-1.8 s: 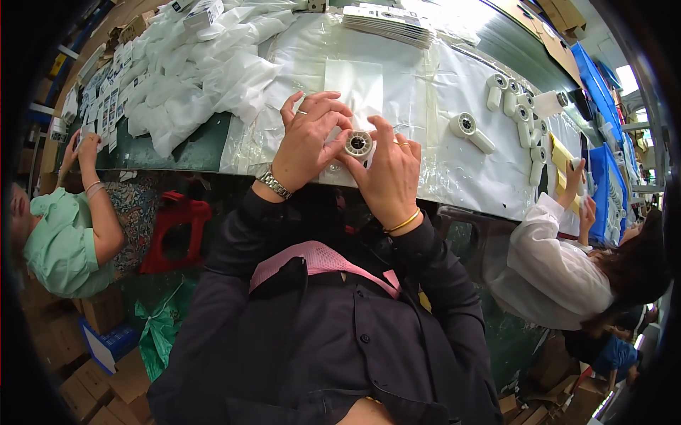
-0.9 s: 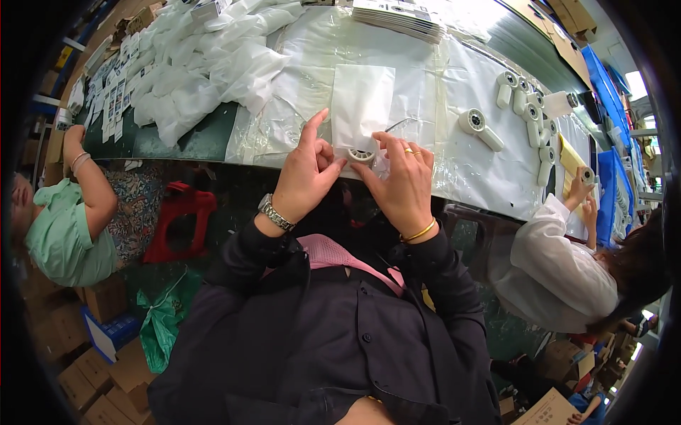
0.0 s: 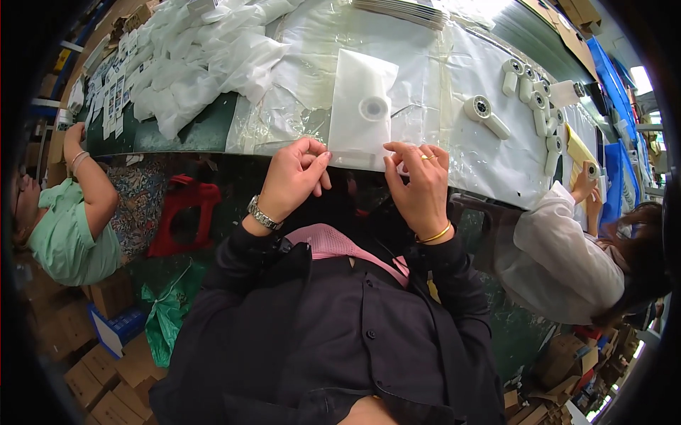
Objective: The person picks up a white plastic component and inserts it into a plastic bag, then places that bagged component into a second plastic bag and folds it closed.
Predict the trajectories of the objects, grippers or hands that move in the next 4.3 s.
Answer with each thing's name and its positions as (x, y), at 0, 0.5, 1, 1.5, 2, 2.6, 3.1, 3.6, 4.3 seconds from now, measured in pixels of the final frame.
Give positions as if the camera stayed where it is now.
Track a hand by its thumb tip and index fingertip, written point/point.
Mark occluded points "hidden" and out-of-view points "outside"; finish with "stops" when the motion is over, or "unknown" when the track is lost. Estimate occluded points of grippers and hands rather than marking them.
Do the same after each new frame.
white handheld mini fan: (372, 98) (372, 101) (373, 102) (370, 105) (359, 110) (357, 116) (357, 117) (354, 114) hidden
frosted plastic bag: (362, 108) (362, 112) (363, 106) (360, 111) (348, 122) (355, 112) (356, 112) (355, 108) (196, 88)
left hand: (327, 156)/(326, 150) (335, 146)/(331, 160) (335, 149)/(336, 165) (331, 151)/(332, 164) (290, 151)/(294, 143) (314, 144)/(319, 140) (335, 119)/(324, 130) (336, 116)/(319, 112) (208, 102)/(191, 103)
right hand: (392, 158)/(390, 146) (363, 160)/(364, 154) (339, 165)/(346, 158) (359, 162)/(368, 160) (415, 162)/(416, 152) (375, 151)/(378, 146) (377, 127)/(384, 141) (375, 129)/(381, 127) (383, 130)/(385, 129)

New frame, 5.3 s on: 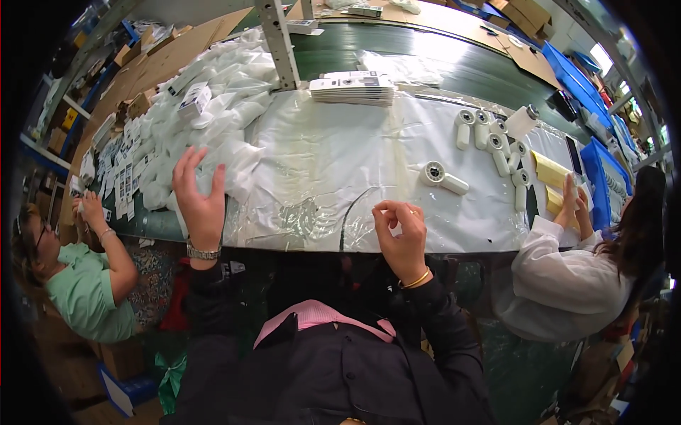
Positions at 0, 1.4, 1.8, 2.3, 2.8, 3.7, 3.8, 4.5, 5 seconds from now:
clear plastic pack of bags: (400, 69) (403, 71) (400, 72) (426, 44) (318, 150) (352, 182) (348, 183) (339, 179) (338, 185)
left hand: (217, 165)/(197, 147) (366, 76)/(351, 69) (364, 71)/(350, 65) (387, 28)/(382, 25) (265, 170)/(264, 164) (297, 219)/(318, 209) (302, 215)/(323, 207) (315, 207)/(340, 204) (324, 227)/(334, 211)
right hand: (376, 213)/(378, 209) (392, 232)/(397, 222) (391, 234)/(395, 222) (394, 224)/(399, 221) (373, 210)/(380, 202) (344, 218)/(349, 217) (352, 214)/(355, 213) (365, 217)/(357, 207) (349, 243)/(343, 229)

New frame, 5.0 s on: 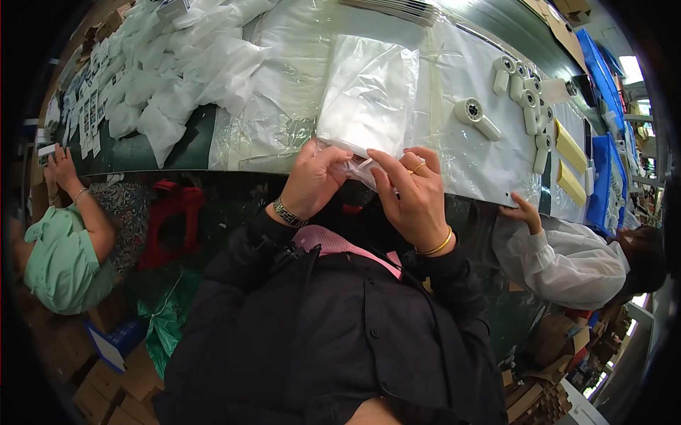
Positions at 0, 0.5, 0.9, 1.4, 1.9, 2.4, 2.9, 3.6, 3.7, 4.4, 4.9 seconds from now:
clear plastic pack of bags: (368, 101) (371, 99) (373, 102) (375, 102) (376, 101) (376, 97) (371, 92) (364, 79) (363, 78) (374, 79) (371, 83)
stack of frosted printed bags: hidden hidden (370, 99) (372, 99) (373, 100) (373, 102) (369, 95) (357, 82) (356, 81) (359, 83) (370, 87)
left hand: (340, 148)/(352, 130) (340, 147)/(351, 125) (343, 153)/(353, 123) (348, 145)/(354, 124) (348, 141)/(353, 122) (349, 138)/(352, 122) (343, 128)/(351, 119) (297, 95)/(320, 98) (298, 88)/(321, 93) (327, 98)/(331, 94) (318, 96)/(323, 85)
right hand: (374, 172)/(371, 155) (373, 161)/(387, 162) (374, 153)/(382, 151) (383, 139)/(387, 138) (382, 142)/(384, 133) (385, 145)/(376, 123) (388, 135)/(376, 114) (347, 119)/(354, 121) (348, 120)/(355, 120) (336, 129)/(351, 118) (343, 127)/(352, 107)

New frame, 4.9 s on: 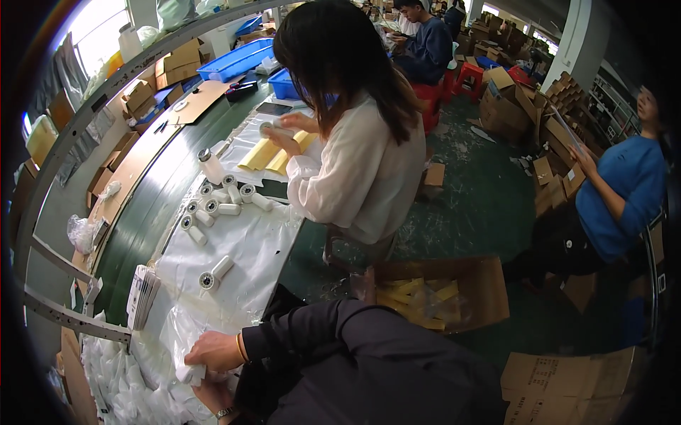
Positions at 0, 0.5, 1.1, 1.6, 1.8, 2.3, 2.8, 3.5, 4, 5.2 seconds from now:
clear plastic pack of bags: (191, 338) (187, 342) (182, 362) (126, 329) (108, 301) (116, 294) (121, 301) stops
stack of frosted printed bags: (188, 346) (185, 342) (175, 308) (195, 317) (197, 315) (195, 309) (200, 311) (181, 358) (177, 373) (180, 350)
left hand: (199, 368)/(195, 360) (190, 376)/(186, 370) (180, 387)/(176, 378) (123, 358)/(123, 347) (108, 320)/(109, 312) (111, 304)/(111, 298) (138, 329)/(133, 322) (240, 337)/(190, 326) (231, 338)/(185, 333) (188, 344)/(166, 340)
right hand: (211, 370)/(199, 361) (199, 360)/(175, 353) (224, 291)/(213, 272) (239, 287)/(233, 278) (246, 293)/(241, 282) (250, 306)/(241, 296) (239, 307)/(229, 298) (214, 303)/(209, 301) (210, 325)/(205, 317) (207, 338)/(201, 317)

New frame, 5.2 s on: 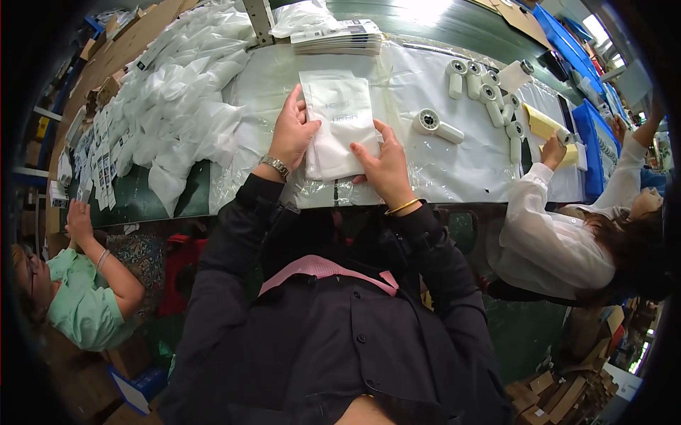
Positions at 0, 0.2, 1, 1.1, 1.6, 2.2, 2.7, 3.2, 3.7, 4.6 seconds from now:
white handheld mini fan: (436, 125) (436, 125) (435, 128) (435, 130) (374, 159) (355, 181) (353, 186) (351, 185) (346, 158) hidden
frosted plastic bag: hidden hidden (338, 136) (338, 136) (338, 134) (339, 137) (336, 139) (342, 140) (335, 122) (329, 142)
left hand: (320, 119)/(302, 90) (317, 120)/(301, 89) (331, 181)/(333, 165) (332, 180)/(334, 163) (340, 176)/(340, 162) (333, 155)/(330, 154) (337, 158)/(334, 153) (335, 172)/(337, 167) (308, 157)/(302, 130) (306, 169)/(307, 176)
right hand: (351, 143)/(367, 124) (350, 150)/(365, 129) (406, 130)/(430, 117) (409, 135)/(430, 122) (369, 188)/(378, 159) (363, 212)/(357, 189) (356, 215)/(347, 187) (347, 208)/(356, 162) (332, 185)/(347, 148) (332, 166)/(348, 129)

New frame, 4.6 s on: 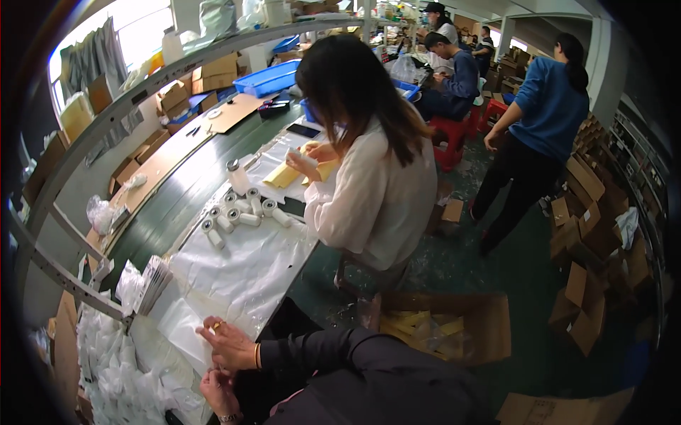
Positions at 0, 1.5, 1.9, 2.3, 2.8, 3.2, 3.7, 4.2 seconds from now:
left hand: (213, 367)/(218, 369) (220, 370)/(196, 356) (220, 374)/(218, 367) (217, 370)/(231, 376) (223, 372)/(232, 376) (222, 377)/(231, 381) stops
right hand: (218, 353)/(200, 328) (239, 343)/(228, 333) (241, 343)/(229, 331) (245, 343)/(238, 331) (249, 343)/(246, 337) (240, 343)/(236, 339) (231, 379)/(229, 374) (235, 382)/(231, 378)

